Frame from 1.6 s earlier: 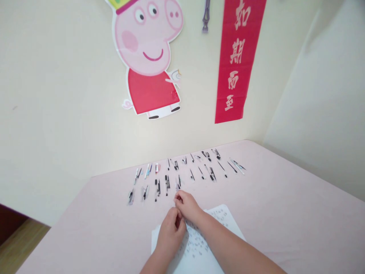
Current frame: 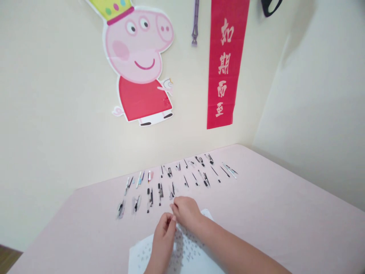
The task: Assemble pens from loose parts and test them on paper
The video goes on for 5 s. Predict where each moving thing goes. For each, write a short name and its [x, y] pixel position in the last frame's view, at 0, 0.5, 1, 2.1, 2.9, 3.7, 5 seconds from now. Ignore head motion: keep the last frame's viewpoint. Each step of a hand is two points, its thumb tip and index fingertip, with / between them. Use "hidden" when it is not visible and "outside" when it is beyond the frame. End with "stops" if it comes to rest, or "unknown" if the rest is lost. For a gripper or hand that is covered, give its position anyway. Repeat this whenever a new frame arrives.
white and pale blue pen barrel: [229, 170] [229, 170] [229, 170] [226, 166] [223, 166] [172, 213] [164, 212]
white paper with handwriting: [180, 257] [188, 241] [182, 250] stops
left hand: [175, 216]/[175, 225] [182, 232]/[182, 218] [183, 233]/[183, 221] [182, 234]/[184, 221] [181, 229]/[183, 221] [174, 216]/[177, 215] [166, 214]/[169, 213]
right hand: [173, 205]/[175, 208] [230, 172]/[227, 170] [227, 167]/[232, 165] [230, 171]/[232, 170] [230, 169]/[230, 172] [169, 210]/[172, 214] [236, 177]/[239, 179]

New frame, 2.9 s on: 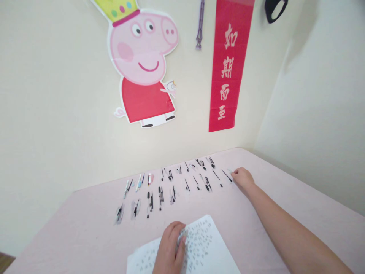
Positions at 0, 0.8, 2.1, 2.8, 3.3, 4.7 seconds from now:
white and pale blue pen barrel: [232, 174] [176, 222] [167, 220] [163, 221] [163, 221] [151, 217]
black ink refill: [237, 177] [237, 177] [235, 179] [235, 179] [205, 191] [189, 213]
left hand: [184, 237]/[185, 228] [176, 224]/[179, 222] [168, 221]/[171, 219] [165, 222]/[164, 218] [163, 223]/[163, 219] [155, 217]/[156, 214]
right hand: [232, 174]/[233, 177] [171, 217]/[174, 221] [239, 182]/[242, 184] [240, 184]/[242, 187] [214, 192]/[213, 194] [207, 211]/[203, 215]

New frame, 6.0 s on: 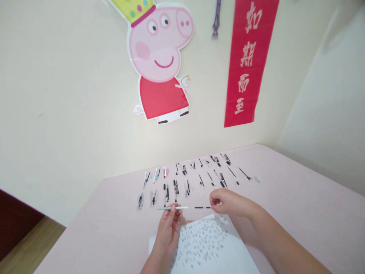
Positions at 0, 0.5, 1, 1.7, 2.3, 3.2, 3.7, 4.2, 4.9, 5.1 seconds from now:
white and pale blue pen barrel: [172, 208] [179, 210] [178, 210] [180, 210] [180, 210] [175, 207] stops
small clear pen tip: hidden hidden hidden hidden [252, 178] [195, 197] [194, 201] [193, 202] stops
left hand: [176, 207]/[176, 205] [183, 211]/[182, 205] [183, 211]/[183, 205] [183, 211]/[183, 206] [183, 211]/[183, 206] [178, 209]/[178, 202] [179, 209]/[178, 202] stops
right hand: [217, 207]/[214, 210] [198, 210]/[197, 211] [203, 209]/[199, 209] [241, 175]/[235, 173] [252, 177]/[249, 176] [198, 200]/[194, 197] [197, 203]/[194, 203] [195, 205]/[193, 205] [194, 204]/[193, 205] [194, 202]/[195, 208]

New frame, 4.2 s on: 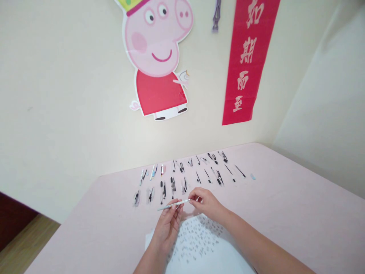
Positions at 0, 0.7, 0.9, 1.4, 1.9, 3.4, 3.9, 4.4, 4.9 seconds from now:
white and pale blue pen barrel: [173, 204] [174, 205] [173, 205] [174, 205] [174, 205] [173, 206] [174, 206] [174, 205] [183, 206]
left hand: [176, 206]/[176, 201] [177, 206]/[177, 201] [178, 206]/[177, 201] [179, 205]/[178, 201] [179, 206]/[177, 201] [178, 206]/[178, 202] [179, 206]/[178, 201] [178, 206]/[179, 202] [187, 214]/[185, 202]

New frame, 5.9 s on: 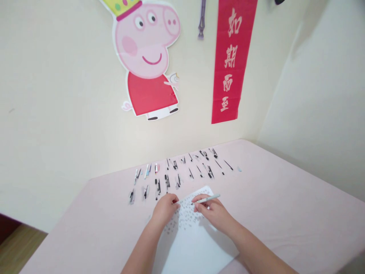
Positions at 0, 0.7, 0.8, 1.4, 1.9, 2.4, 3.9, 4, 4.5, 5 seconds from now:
white and pale blue pen barrel: [206, 199] [192, 213] [191, 215] stops
left hand: [177, 206]/[179, 206] [176, 239]/[179, 225] [178, 244]/[181, 226] [178, 246]/[183, 224] stops
right hand: [197, 204]/[192, 203] [183, 224]/[180, 224] [184, 228]/[180, 227] [186, 227]/[183, 229] [186, 228]/[183, 230] [187, 228]/[184, 231] [188, 226]/[184, 228] stops

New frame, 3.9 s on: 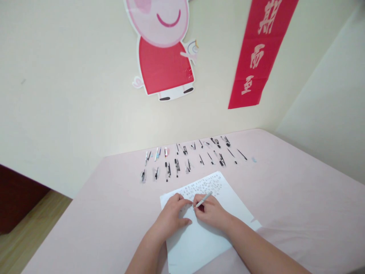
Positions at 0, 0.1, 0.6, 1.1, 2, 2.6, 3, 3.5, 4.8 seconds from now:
white and pale blue pen barrel: [203, 199] [203, 200] [203, 199] [203, 199] [205, 209] [191, 200] [188, 197] [187, 199] [185, 197]
light blue pen cap: [254, 159] [254, 159] [254, 159] [254, 159] [254, 159] [254, 159] hidden hidden [202, 185]
left hand: [190, 224]/[194, 205] [190, 224]/[194, 205] [189, 224]/[193, 205] [189, 224]/[193, 205] [187, 204]/[189, 204] [191, 201]/[191, 204] [189, 198]/[188, 201] [189, 200]/[188, 203] [184, 198]/[186, 199]
right hand: [198, 208]/[195, 210] [198, 208]/[195, 210] [199, 208]/[196, 210] [200, 209]/[197, 211] [198, 198]/[191, 191] [197, 199]/[190, 183] [244, 162]/[239, 155] [251, 162]/[249, 158] [205, 183]/[205, 189]

